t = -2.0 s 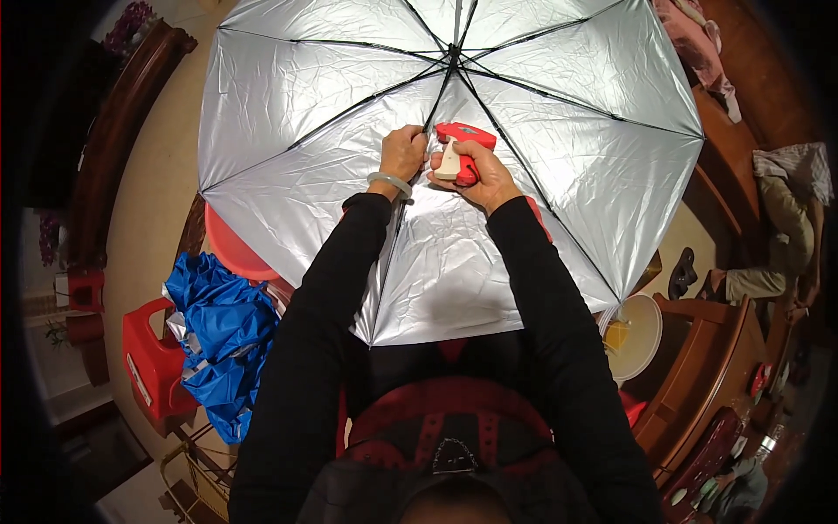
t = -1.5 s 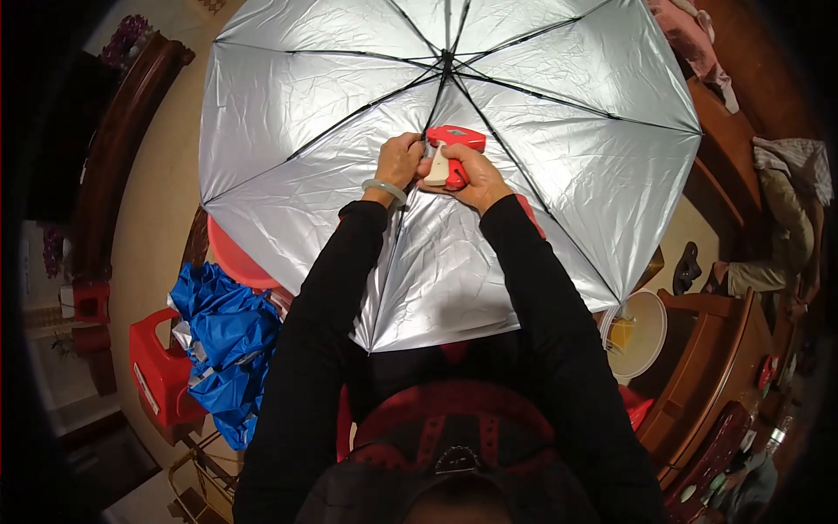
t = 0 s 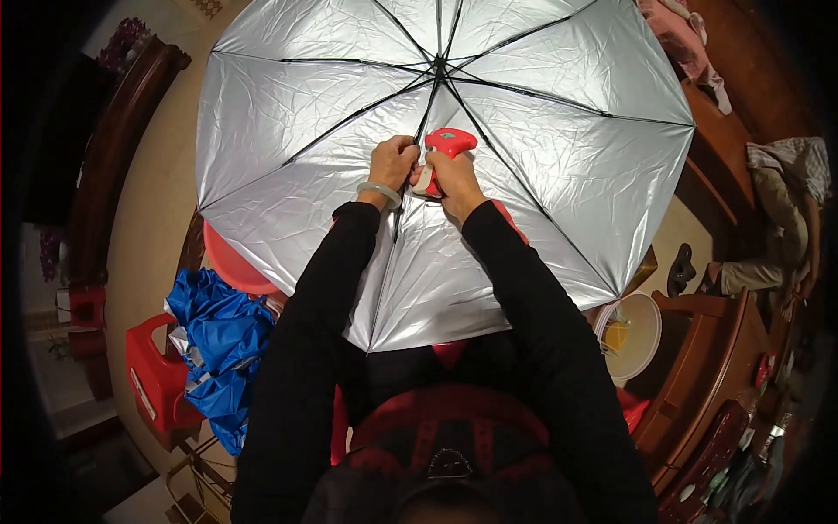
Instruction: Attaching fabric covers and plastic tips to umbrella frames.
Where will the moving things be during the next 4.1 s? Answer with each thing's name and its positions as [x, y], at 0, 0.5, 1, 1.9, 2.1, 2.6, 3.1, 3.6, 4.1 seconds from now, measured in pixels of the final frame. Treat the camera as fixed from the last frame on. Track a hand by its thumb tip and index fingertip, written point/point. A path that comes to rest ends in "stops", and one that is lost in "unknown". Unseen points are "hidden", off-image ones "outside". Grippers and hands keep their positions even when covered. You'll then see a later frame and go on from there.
red and white tagging gun: [445, 155] [449, 158] [451, 155] [462, 151] [453, 153] stops
left hand: [415, 147]/[417, 146] [418, 147]/[418, 147] [420, 149]/[422, 145] [395, 117]/[385, 119] [423, 147]/[421, 145] [422, 148]/[420, 147] [425, 151]/[424, 148] stops
right hand: [429, 155]/[428, 154] [438, 156]/[432, 154] [441, 153]/[432, 155] [449, 154]/[444, 152] [437, 153]/[434, 151] [447, 157]/[438, 154] [449, 156]/[438, 152] [455, 157]/[443, 155] [444, 156]/[440, 158]

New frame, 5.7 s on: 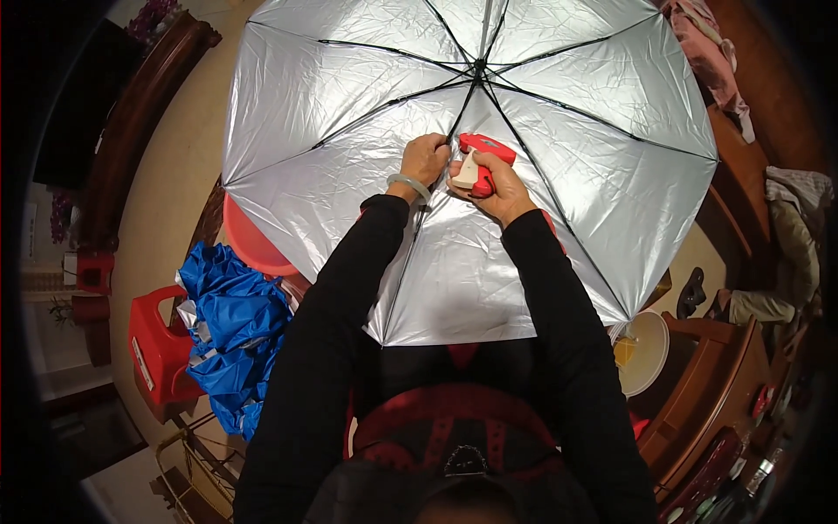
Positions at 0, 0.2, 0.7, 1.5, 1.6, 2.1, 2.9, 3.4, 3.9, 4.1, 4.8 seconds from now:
left hand: [446, 146]/[447, 143] [447, 146]/[447, 143] [451, 148]/[450, 147] [450, 148]/[445, 149] [451, 149]/[450, 149] [448, 145]/[450, 143] [449, 148]/[449, 150] [437, 135]/[432, 133] [450, 147]/[451, 145] stops

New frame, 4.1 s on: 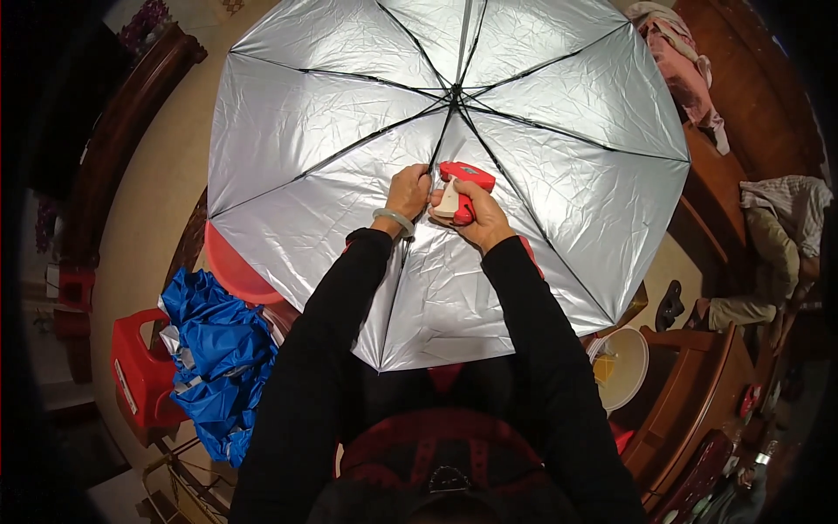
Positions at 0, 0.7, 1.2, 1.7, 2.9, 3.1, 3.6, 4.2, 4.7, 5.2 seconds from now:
red and white tagging gun: [462, 187] [459, 186] [462, 178] [497, 175] [769, 207] [677, 188] [464, 183] stops
left hand: [426, 176]/[427, 172] [424, 175]/[426, 169] [420, 177]/[425, 169] [378, 159]/[379, 154] [417, 187]/[418, 177] [415, 173]/[418, 168] [428, 175]/[428, 170] stops
right hand: [457, 183]/[447, 182] [457, 180]/[444, 178] [441, 180]/[443, 183] [475, 184]/[470, 180] [759, 178]/[752, 169] [799, 141]/[790, 123] [453, 183]/[448, 183] stops

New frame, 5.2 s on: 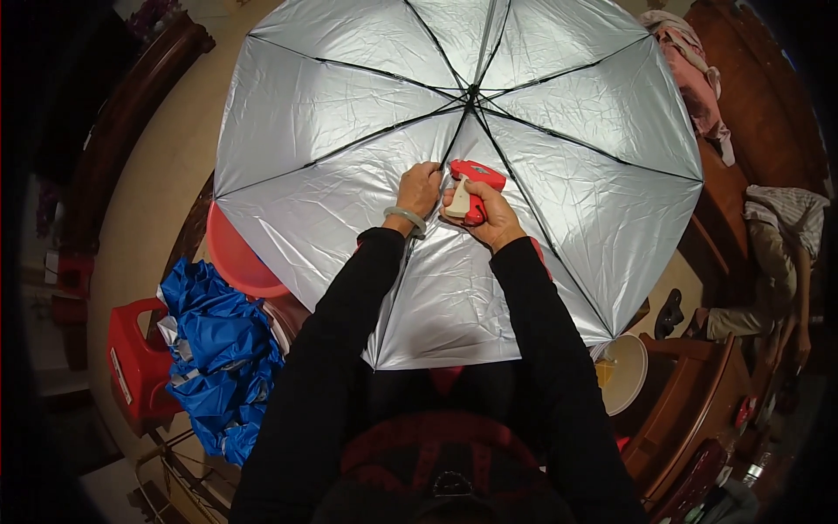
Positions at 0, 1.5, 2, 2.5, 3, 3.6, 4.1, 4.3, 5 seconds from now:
red and white tagging gun: [473, 187] [484, 183] [743, 274] [614, 290] [591, 281] [589, 272] stops
blue umbrella with silver lining: [461, 148] [467, 146] [474, 147] [489, 137] [545, 159] [548, 162] [507, 187] [547, 192] [569, 91]
left hand: [438, 173]/[440, 169] [439, 172]/[441, 165] [429, 166]/[431, 159] [424, 198]/[429, 178] [440, 377]/[452, 356] [429, 348]/[435, 344] [461, 425]/[462, 421] [487, 414]/[484, 409] [437, 376]/[448, 367]
right hand: [468, 182]/[456, 181] [474, 184]/[469, 180] [726, 266]/[721, 254] [608, 296]/[613, 286] [588, 287]/[591, 286] [665, 250]/[661, 251] [593, 84]/[605, 43] outside outside

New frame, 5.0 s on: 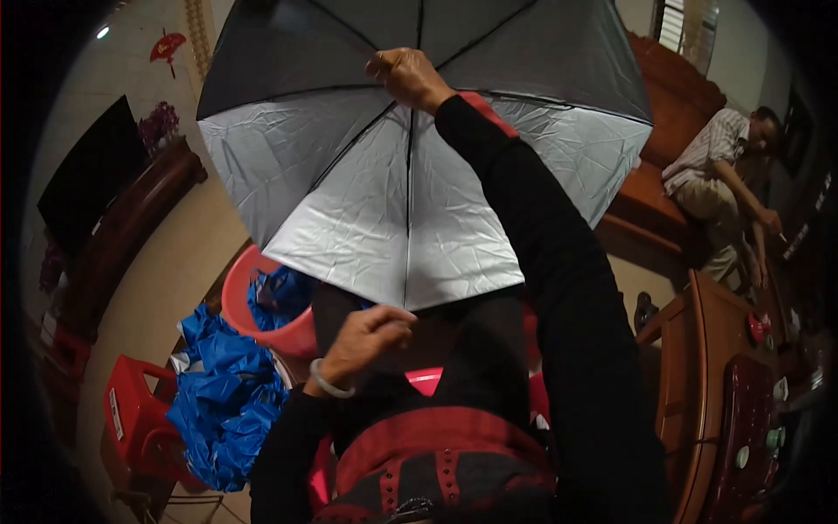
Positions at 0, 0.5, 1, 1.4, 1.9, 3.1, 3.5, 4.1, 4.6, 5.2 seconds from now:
blue umbrella with silver lining: [419, 118] [434, 3] [455, 11] [478, 27] [484, 53] [494, 82] [477, 138] [421, 218] [465, 212] [422, 329]
left hand: [401, 327]/[410, 324] [365, 254]/[397, 262] [391, 277]/[397, 281] [387, 292]/[390, 277] [373, 307]/[401, 310] [440, 203]/[441, 203] [350, 119]/[380, 121] [383, 236]/[394, 238] [420, 220]/[417, 212] [408, 371]/[410, 344]
right hand: [378, 70]/[369, 72] [394, 81]/[375, 68] outside outside outside [474, 107]/[457, 118] [469, 180]/[456, 195] [395, 267]/[385, 295] [536, 157]/[526, 156] [405, 257]/[396, 240]

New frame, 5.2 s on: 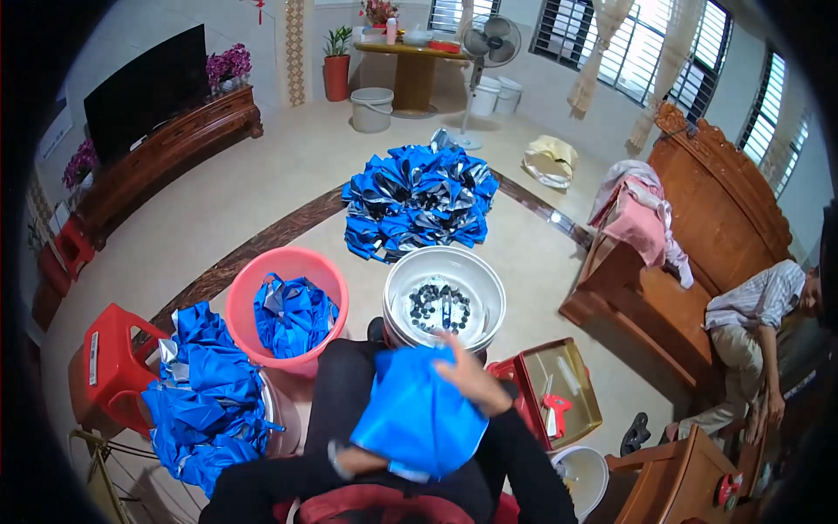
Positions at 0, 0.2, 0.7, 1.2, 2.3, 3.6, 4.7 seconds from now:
blue umbrella with silver lining: [422, 410] [422, 444] [418, 459] [412, 415] [331, 217] stops
blue umbrella with silver lining: [295, 316] [295, 316] [295, 316] [295, 316] [295, 316] [282, 302] [308, 341]
left hand: [394, 455]/[405, 432] [365, 495]/[380, 477] [407, 471]/[417, 439] [415, 440]/[423, 416] [310, 324]/[311, 330] [293, 319]/[295, 313] [202, 296]/[221, 304]
right hand: [433, 362]/[431, 335] [430, 399]/[424, 379] [426, 410]/[430, 393] [445, 383]/[441, 374] [498, 380]/[501, 375] [483, 387]/[489, 382] [426, 332]/[412, 333]

